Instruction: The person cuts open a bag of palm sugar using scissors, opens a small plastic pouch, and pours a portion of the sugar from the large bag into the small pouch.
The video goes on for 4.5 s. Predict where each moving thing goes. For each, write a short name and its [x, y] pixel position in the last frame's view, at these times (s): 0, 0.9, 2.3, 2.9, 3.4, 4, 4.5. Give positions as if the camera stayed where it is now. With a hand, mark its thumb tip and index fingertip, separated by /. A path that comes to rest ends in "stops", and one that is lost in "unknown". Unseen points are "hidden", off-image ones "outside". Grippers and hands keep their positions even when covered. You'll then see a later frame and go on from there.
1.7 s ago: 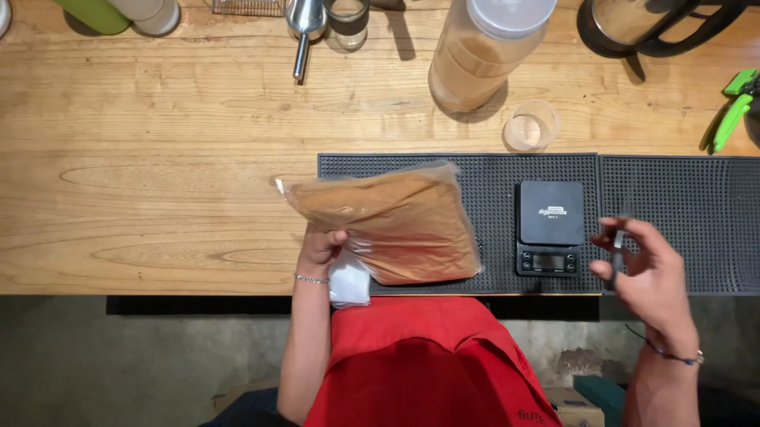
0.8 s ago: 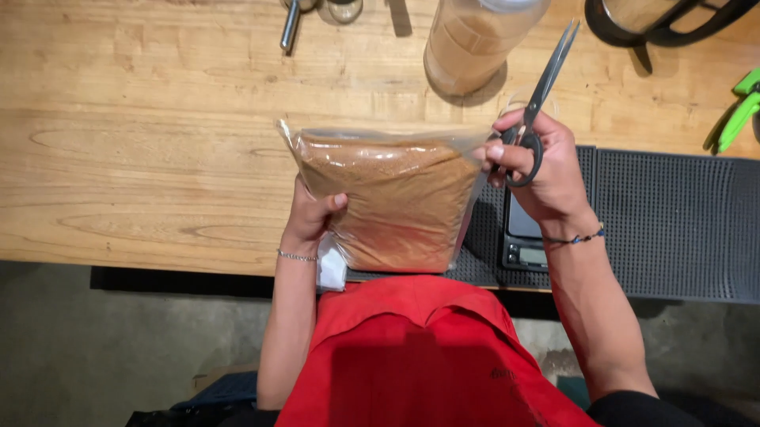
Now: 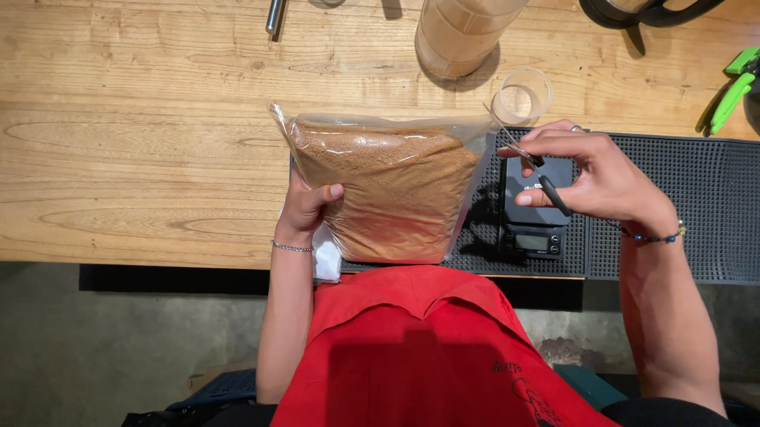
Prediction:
large clear bag of palm sugar: [389, 186] [393, 194] [391, 195] [390, 196] [389, 197] [391, 203] [391, 207]
black-handled scissors: [534, 166] [524, 158] [517, 186] [513, 186] [503, 184] [499, 188] [498, 198]
left hand: [341, 188]/[323, 143] [351, 200]/[333, 194] [349, 204]/[334, 154] [349, 204]/[333, 153] [354, 207]/[335, 150] [356, 218]/[338, 159] [358, 220]/[339, 162]
right hand: [518, 204]/[503, 154] [522, 210]/[511, 165] [512, 233]/[499, 190] [507, 230]/[500, 188] [491, 224]/[491, 189] [487, 234]/[485, 190] [486, 241]/[476, 145]

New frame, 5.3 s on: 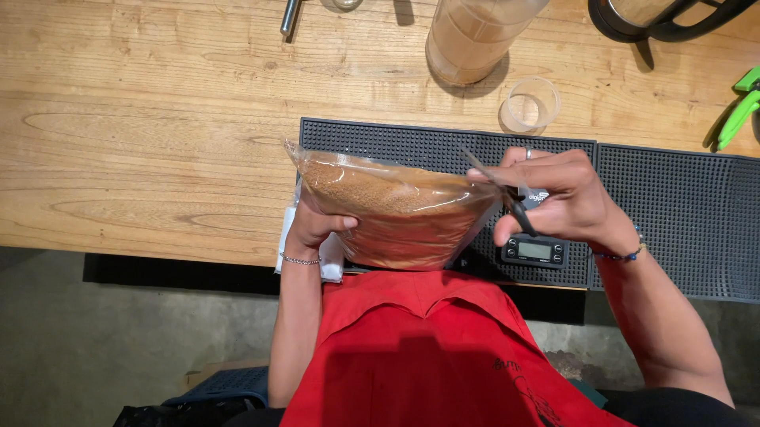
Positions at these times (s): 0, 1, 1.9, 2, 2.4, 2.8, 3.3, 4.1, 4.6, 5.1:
large clear bag of palm sugar: [395, 210] [394, 214] [385, 225] [381, 225] [388, 180] [435, 72] [192, 124] outside outside outside
black-handled scissors: [505, 195] [608, 176] stops
clear lidded jar of brown sugar: [476, 37] [476, 37] [476, 37] [476, 37] [476, 37] [476, 37] outside outside outside outside
left hand: [360, 225]/[350, 172] [356, 239]/[348, 198] [284, 183]/[298, 177] [279, 183]/[293, 179] [276, 137]/[290, 131] [348, 82]/[354, 90] [107, 121]/[145, 129] outside outside outside
right hand: [491, 240]/[477, 177] [540, 188]/[535, 161] [474, 229]/[470, 235] [471, 226]/[465, 234] [497, 181]/[486, 185] [533, 23]/outside outside outside outside outside

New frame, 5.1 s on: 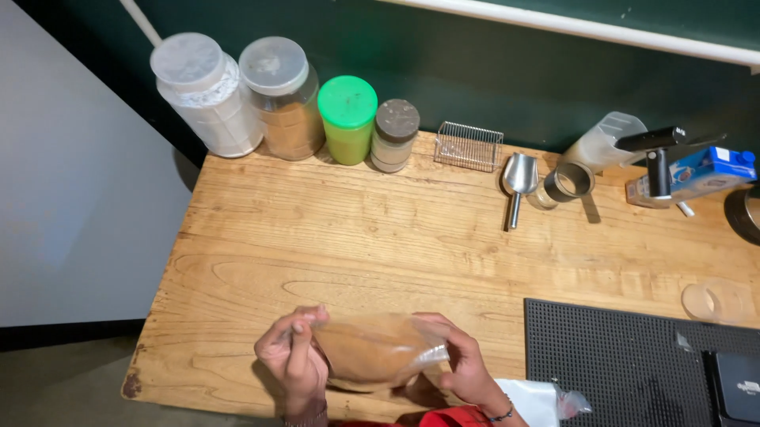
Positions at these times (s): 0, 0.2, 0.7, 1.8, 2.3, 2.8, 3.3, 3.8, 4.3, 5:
large clear bag of palm sugar: [374, 349] [378, 322] [364, 166] [364, 134] [349, 139] [335, 138] [339, 169] stops
pack of plastic pouches with red print: [532, 402] [532, 402] [532, 402] [532, 402] [532, 402] [532, 402] [518, 411] [425, 349] [407, 338] [365, 326]
left hand: [305, 323]/[312, 317] [316, 279]/[321, 276] [308, 100]/[317, 103] [370, 155]/[299, 118] [346, 157]/[304, 128] [343, 158]/[299, 130] [418, 254]/[397, 235] [466, 390]/[467, 328] [440, 382]/[431, 321] [381, 361]/[377, 306]
right hand: [443, 383]/[415, 325] [428, 328]/[422, 308] [414, 153]/[405, 155] [456, 201]/[469, 177] [371, 186]/[386, 163] [451, 234]/[457, 213] [556, 414]/[585, 403] [465, 353]/[466, 353] [452, 340]/[441, 341] [394, 331]/[395, 323]

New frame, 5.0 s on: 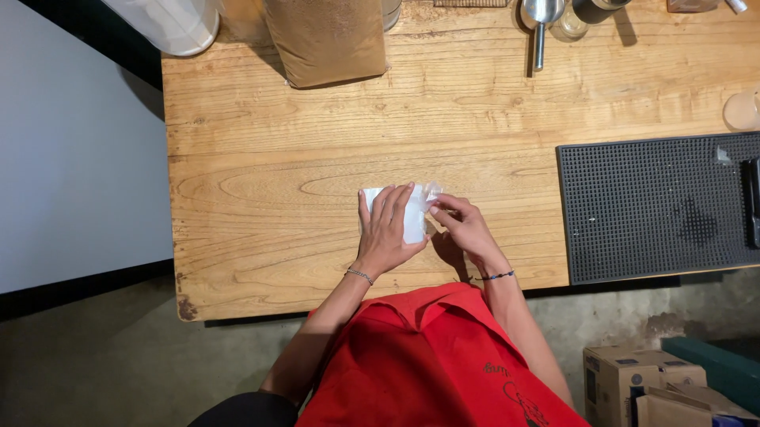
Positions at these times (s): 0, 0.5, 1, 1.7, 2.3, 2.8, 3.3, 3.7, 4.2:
pack of plastic pouches with red print: [398, 213] [392, 218] [399, 219] [437, 303] [397, 276] [393, 261] [411, 223] [456, 185] [456, 185]
small clear plastic pouch: hidden hidden hidden hidden hidden hidden [482, 226] [609, 225] [461, 228]
left hand: [427, 238]/[412, 185] [420, 249]/[411, 190] [409, 239]/[405, 202] [420, 276]/[435, 263] [397, 261]/[407, 252] [400, 247]/[405, 230] [446, 250]/[467, 201] [478, 164]/[525, 172] [380, 195]/[369, 181]
right hand: [432, 208]/[431, 201] [426, 210]/[425, 217] [422, 221]/[421, 220] [483, 231]/[481, 256] [438, 272]/[417, 269] [419, 276]/[417, 275] [516, 236]/[514, 239] [687, 256]/[665, 257] [521, 235]/[529, 237]

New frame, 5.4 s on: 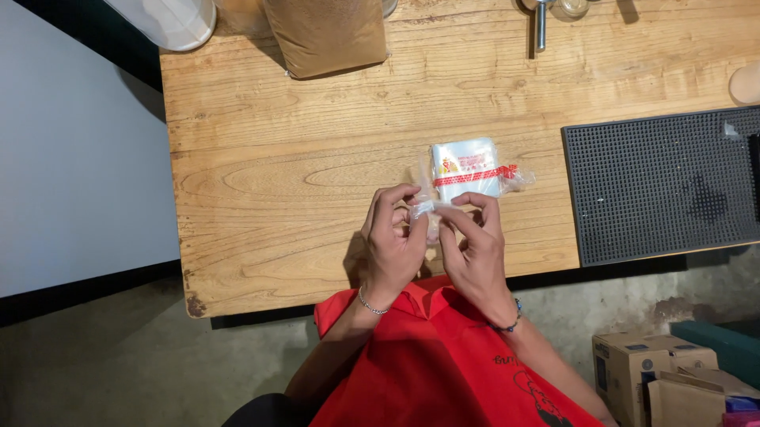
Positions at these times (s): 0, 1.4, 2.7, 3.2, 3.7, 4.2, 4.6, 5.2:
large clear bag of palm sugar: [327, 32] [327, 32] outside [367, 53] [435, 242] [394, 277] [386, 283] [476, 256]
small clear plastic pouch: [424, 211] [421, 198] [284, 95] [293, 92] [358, 234] [323, 258] [316, 272] [348, 261]
left hand: [415, 210]/[417, 185] [402, 218]/[416, 192] [312, 102]/[248, 44] [324, 102]/[264, 32] [382, 252]/[370, 180] [353, 285]/[329, 199] [349, 291]/[311, 211] [371, 276]/[323, 207]
right hand: [448, 222]/[438, 217] [435, 218]/[438, 213] [334, 39]/outside [374, 148]/[401, 113] [463, 330]/[446, 315] [408, 262]/[395, 182] [410, 262]/[353, 202] [483, 288]/[454, 218]

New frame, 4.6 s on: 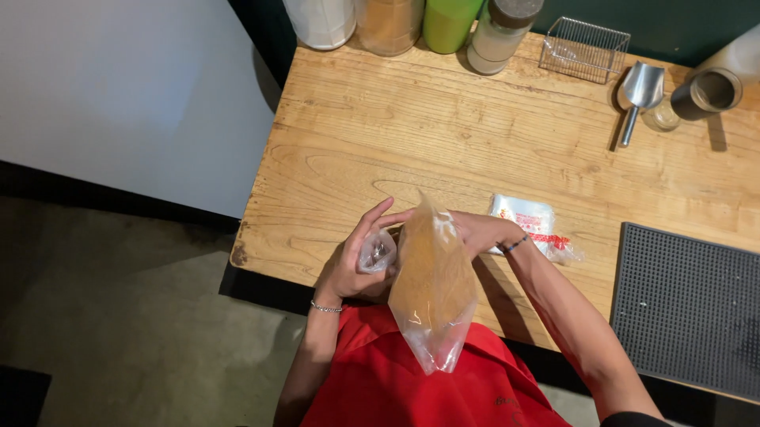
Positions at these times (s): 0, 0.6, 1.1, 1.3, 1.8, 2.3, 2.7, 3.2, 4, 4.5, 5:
large clear bag of palm sugar: [432, 285] [523, 291] [528, 307] [531, 293] [520, 278] [509, 272] [502, 267] [499, 262] [490, 250] [488, 247] [496, 248]
small clear plastic pouch: [376, 251] [403, 255] [419, 279] [412, 273] [422, 249] [424, 251] [426, 247] [427, 246] [427, 238] stops
left hand: [398, 278]/[392, 199] [417, 276]/[400, 201] [438, 318]/[425, 232] [436, 301]/[416, 227] [416, 261]/[423, 207] [442, 276]/[429, 209] [440, 269]/[430, 203] [439, 272]/[436, 202] [444, 262]/[436, 194] [448, 260]/[436, 191] [452, 258]/[446, 198]
right hand: [453, 281]/[418, 212] [513, 330]/[504, 259] [532, 332]/[542, 283] [534, 344]/[550, 296] [542, 339]/[570, 308] [534, 338]/[560, 299] [537, 336]/[559, 272] [538, 326]/[564, 267] [544, 319]/[571, 261] [544, 318]/[574, 257] [550, 320]/[581, 264]

